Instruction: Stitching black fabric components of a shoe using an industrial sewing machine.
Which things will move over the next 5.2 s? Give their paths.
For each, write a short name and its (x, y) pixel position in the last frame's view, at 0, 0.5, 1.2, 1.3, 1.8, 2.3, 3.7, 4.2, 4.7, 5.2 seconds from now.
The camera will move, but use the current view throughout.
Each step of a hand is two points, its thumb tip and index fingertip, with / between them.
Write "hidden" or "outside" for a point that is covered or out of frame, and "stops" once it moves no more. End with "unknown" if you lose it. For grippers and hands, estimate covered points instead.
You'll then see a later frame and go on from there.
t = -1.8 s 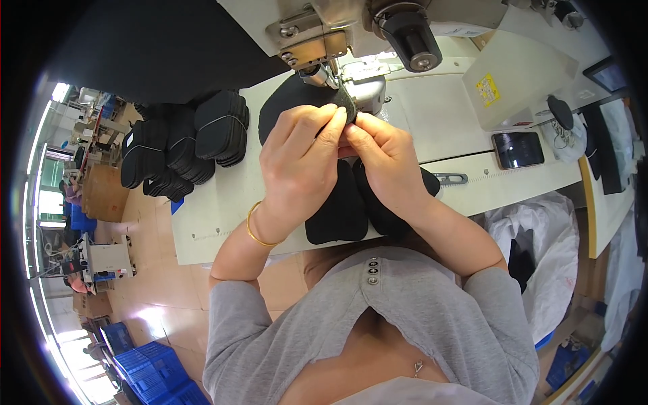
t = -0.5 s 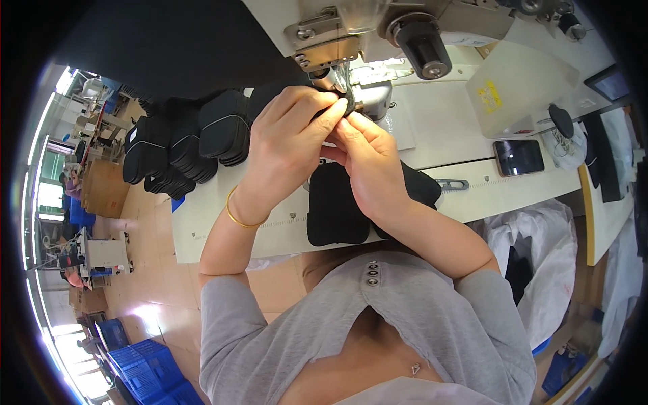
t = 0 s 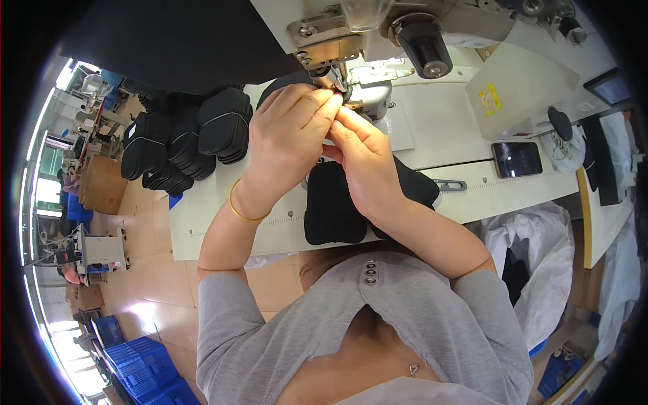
black fabric shoe piece: (283, 87) (296, 83) (312, 100) (313, 101) (315, 107) (302, 92) (308, 186) (312, 186) (341, 182) (340, 207)
left hand: (326, 123)/(335, 96) (332, 120)/(339, 95) (312, 141)/(325, 112) (314, 144)/(327, 114) (327, 154)/(339, 129) (339, 128)/(343, 117) (271, 193)/(275, 174) (286, 207)/(284, 183) (329, 225)/(324, 198) (323, 190)/(321, 168)
right hand: (333, 120)/(312, 104) (337, 124)/(315, 112) (327, 130)/(318, 140) (329, 134)/(323, 145) (341, 140)/(346, 157) (350, 122)/(340, 132) (363, 175)/(352, 174) (376, 165)/(360, 158) (367, 189)/(353, 167) (365, 195)/(352, 166)

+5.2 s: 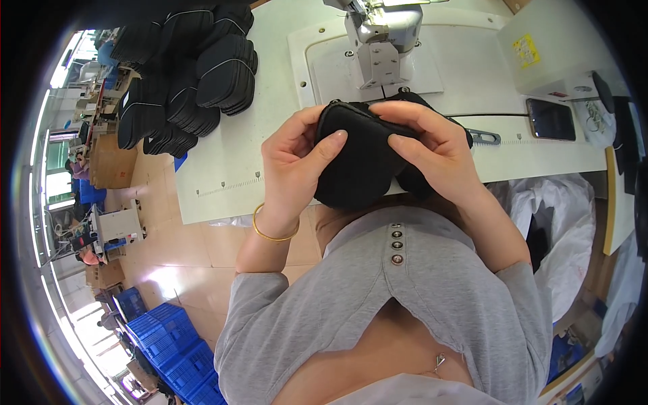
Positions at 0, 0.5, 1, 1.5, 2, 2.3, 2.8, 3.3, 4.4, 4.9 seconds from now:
black fabric shoe piece: (362, 154) (363, 155) (368, 166) (288, 68) hidden hidden hidden hidden hidden hidden
black fabric shoe piece: (350, 155) (350, 155) (350, 155) (350, 155) (350, 155) (354, 145) (339, 160) (346, 161) (407, 160) (393, 130)
gray thread snips: (484, 138) (484, 138) (484, 138) (484, 138) (484, 138) (484, 138) (471, 73) hidden (423, 35) (423, 35)
left hand: (341, 133)/(338, 108) (341, 132)/(339, 109) (346, 144)/(350, 122) (277, 36)/(278, 25) (343, 126)/(318, 88) (352, 145)/(321, 106) (363, 144)/(327, 107) (368, 142)/(332, 106) (342, 125)/(342, 103) (294, 103)/(290, 80)
right hand: (392, 140)/(376, 106) (392, 137)/(387, 120) (389, 133)/(379, 134) (430, 119)/(428, 111) (439, 194)/(434, 155) (435, 171)/(441, 131) (480, 84)/(478, 73) (429, 61)/(431, 42) (408, 126)/(397, 114) (385, 145)/(393, 138)

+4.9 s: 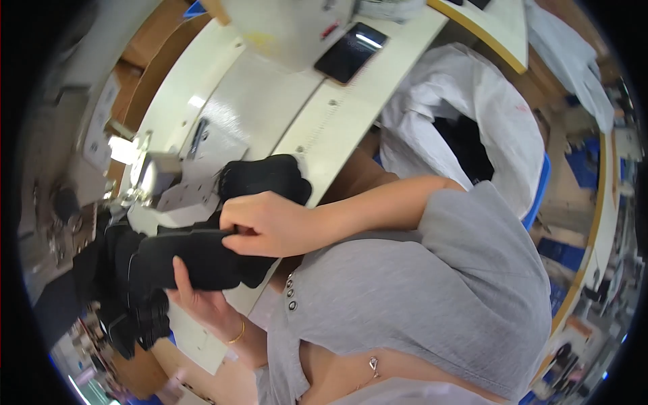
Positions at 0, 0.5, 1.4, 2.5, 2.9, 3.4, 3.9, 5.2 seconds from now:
black fabric shoe piece: (192, 260) (188, 259) (146, 232) (135, 222) (130, 220) (125, 223) (118, 219) (143, 209)
left hand: (176, 260)/(163, 246) (184, 257)/(168, 245) (134, 207)/(127, 198) (159, 227)/(141, 215) (168, 227)/(151, 209) (166, 230)/(149, 210) (160, 218)/(144, 200) (151, 218)/(145, 206)
right hand: (231, 242)/(233, 231) (248, 223)/(241, 221) (180, 196)/(186, 210) (180, 206)/(182, 217) (183, 225)/(162, 214) (175, 235)/(152, 214) (167, 235)/(143, 209) (179, 227)/(186, 221)

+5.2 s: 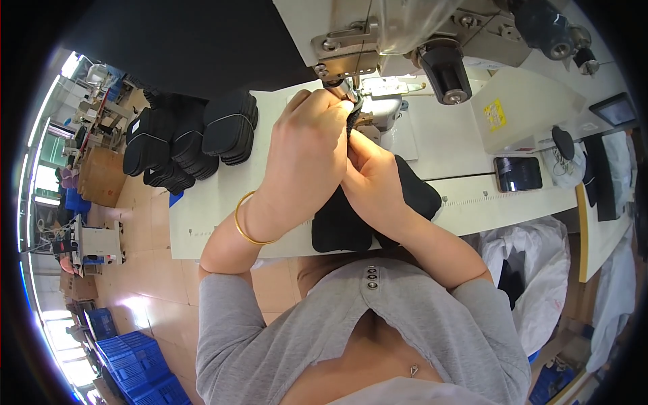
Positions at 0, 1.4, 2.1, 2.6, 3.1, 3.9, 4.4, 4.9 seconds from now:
black fabric shoe piece: (350, 116) (320, 124) (312, 108) (319, 110) (312, 106) (288, 97) (309, 91) (330, 102)
left hand: (335, 126)/(345, 114) (352, 175)/(363, 137) (344, 138)/(359, 116) (347, 144)/(358, 131) (340, 150)/(351, 125) (336, 133)/(347, 109) (342, 130)/(346, 110) (317, 131)/(331, 101)
right hand: (332, 154)/(340, 157) (369, 162)/(353, 157) (365, 137)/(346, 136) (363, 143)/(348, 152) (357, 141)/(340, 146) (341, 147)/(329, 112) (347, 148)/(331, 120) (349, 147)/(335, 125)

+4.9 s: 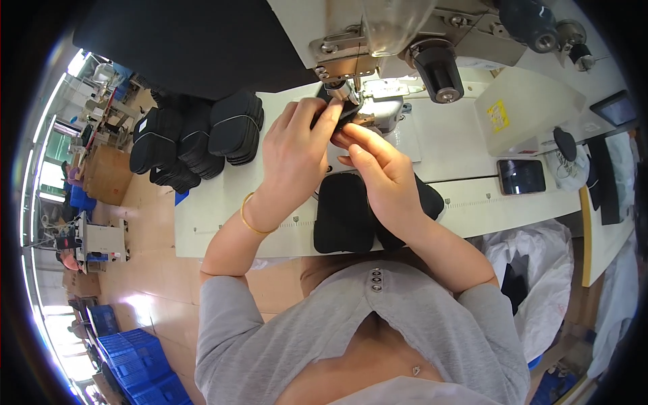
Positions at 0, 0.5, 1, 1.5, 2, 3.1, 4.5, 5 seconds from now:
black fabric shoe piece: (334, 103) (325, 112) (317, 105) (335, 129) hidden hidden hidden hidden
black fabric shoe piece: (344, 214) (344, 214) (344, 214) (344, 214) (344, 214) (318, 179) (329, 122) (330, 124)
left hand: (321, 131)/(335, 101) (326, 160)/(346, 129) (350, 153)/(356, 127) (309, 127)/(290, 96) (289, 75)/(284, 70) (312, 167)/(308, 151) (324, 86)/(315, 74) (322, 86)/(315, 78)
right hand: (352, 147)/(339, 126) (341, 153)/(340, 162) (360, 143)/(345, 142) (371, 141)/(354, 136) (394, 198)/(412, 168) (380, 199)/(380, 195) (371, 135)/(361, 141) (369, 134)/(357, 140)

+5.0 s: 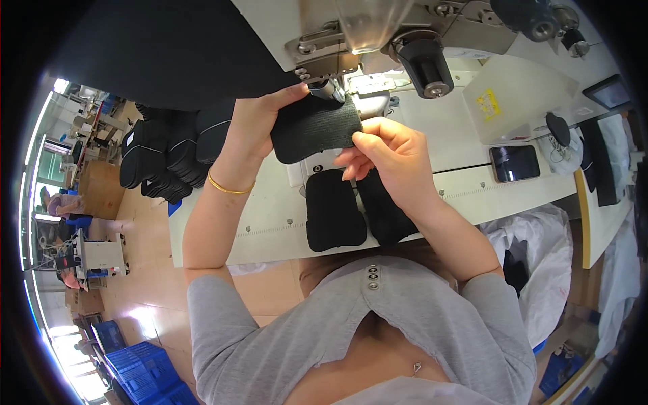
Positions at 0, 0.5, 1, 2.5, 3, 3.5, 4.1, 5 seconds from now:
black fabric shoe piece: (316, 125) (322, 111) (320, 108) (297, 92) (340, 118) (342, 126) (317, 123) (295, 106)
left hand: (306, 85)/(298, 77) (323, 140)/(339, 120) (321, 146)/(338, 124) (326, 129)/(334, 103) (325, 123)/(328, 115) (328, 121)/(333, 108) (337, 165)/(351, 136) (328, 134)/(347, 112)
right hand: (358, 131)/(346, 138) (358, 149)/(342, 138) (347, 156)/(321, 133) (331, 149)/(319, 113) (325, 153)/(326, 150) (331, 155)/(337, 165) (359, 158)/(341, 153) (353, 132)/(337, 138)

